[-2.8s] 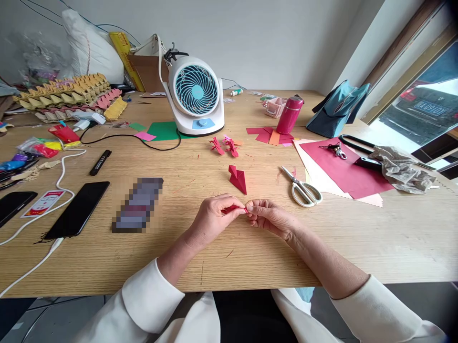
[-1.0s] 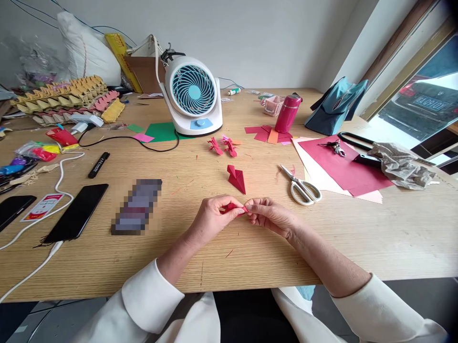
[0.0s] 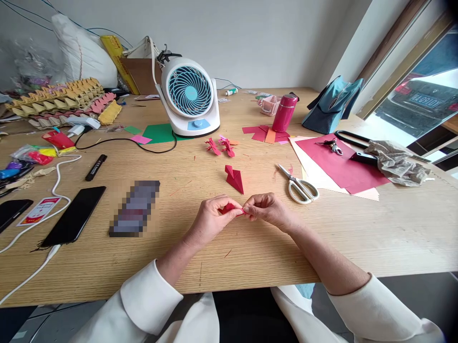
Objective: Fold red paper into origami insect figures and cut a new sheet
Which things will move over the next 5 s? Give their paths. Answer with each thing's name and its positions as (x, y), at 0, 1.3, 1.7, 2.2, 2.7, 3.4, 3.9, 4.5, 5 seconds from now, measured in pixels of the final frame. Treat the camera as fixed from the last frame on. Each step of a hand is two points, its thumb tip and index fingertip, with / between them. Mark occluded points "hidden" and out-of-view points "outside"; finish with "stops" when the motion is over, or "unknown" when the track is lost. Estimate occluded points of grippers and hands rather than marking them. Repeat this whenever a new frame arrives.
right hand: (243, 210)/(243, 214) (240, 210)/(244, 215) (242, 210)/(244, 215) (242, 213)/(245, 216) (242, 207)/(244, 214) (242, 210)/(245, 215) (241, 208)/(246, 213) (243, 209)/(246, 216) (246, 201)/(248, 205)

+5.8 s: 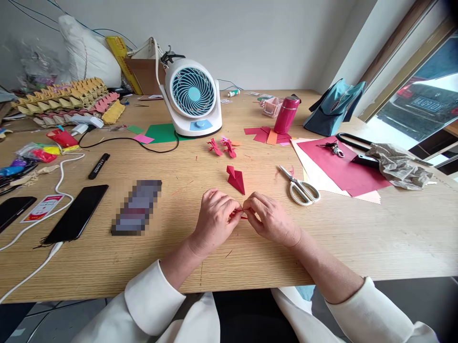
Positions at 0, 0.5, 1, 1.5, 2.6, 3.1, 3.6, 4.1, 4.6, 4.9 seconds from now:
red origami insect: (239, 213) (237, 215) (239, 206) (235, 210) (235, 213) (237, 211) (244, 198) (237, 196) stops
left hand: (240, 208)/(238, 215) (238, 207)/(236, 216) (240, 202)/(237, 208) (237, 196)/(234, 202) (235, 193)/(239, 196) (239, 199)/(233, 208) (241, 199)/(239, 195) (236, 197)/(236, 196) (235, 196)/(228, 193) (232, 195)/(227, 187)
right hand: (246, 210)/(245, 214) (252, 204)/(251, 209) (238, 214)/(241, 205) (235, 217)/(236, 211) (234, 217)/(242, 221) (235, 215)/(242, 219) (244, 200)/(248, 204) (251, 195)/(253, 186) (245, 203)/(245, 200) (247, 201)/(246, 204)

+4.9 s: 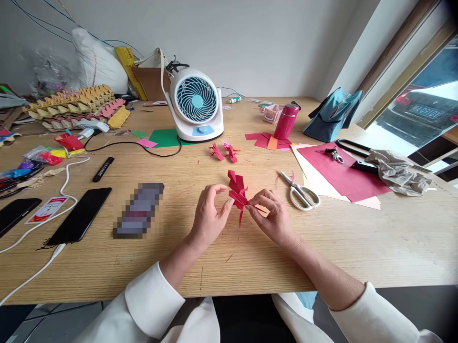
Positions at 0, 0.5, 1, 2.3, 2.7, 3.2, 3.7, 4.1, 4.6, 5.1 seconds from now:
red origami insect: (240, 201) (240, 207) (242, 218) (244, 218) (242, 215) (242, 210) (244, 212) (244, 211) (245, 215) (247, 217)
left hand: (232, 199)/(228, 192) (240, 207)/(247, 207) (248, 211)/(248, 213) (248, 210)/(249, 212) (245, 209)/(248, 209) (238, 207)/(243, 205) (240, 210)/(246, 208) (241, 210)/(245, 210) (245, 211)/(246, 214) (244, 212)/(246, 213)
right hand: (248, 205)/(247, 208) (243, 209)/(244, 214) (244, 207)/(253, 218) (249, 209)/(248, 212) (250, 207)/(247, 211) (247, 208)/(248, 212) (247, 207)/(249, 215) stops

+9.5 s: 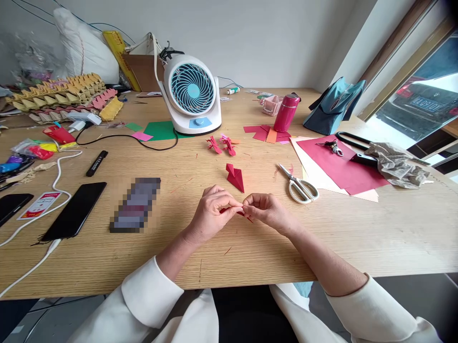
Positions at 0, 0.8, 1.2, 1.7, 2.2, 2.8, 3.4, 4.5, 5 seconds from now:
red origami insect: (242, 212) (243, 211) (239, 215) (238, 215) (237, 208) (233, 212) (235, 210) (242, 208) (237, 208)
left hand: (243, 206)/(240, 210) (242, 207)/(243, 209) (244, 208)/(242, 211) (242, 206)/(238, 212) (239, 203)/(237, 209) (239, 204)/(236, 213) (239, 200)/(237, 205) (238, 201)/(238, 206) (231, 195)/(232, 186)
right hand: (241, 208)/(245, 213) (244, 206)/(246, 213) (246, 206)/(247, 213) (245, 207)/(248, 215) (244, 205)/(244, 207) (248, 207)/(246, 213) (243, 207)/(243, 199) (242, 210)/(245, 213) (241, 206)/(241, 208)

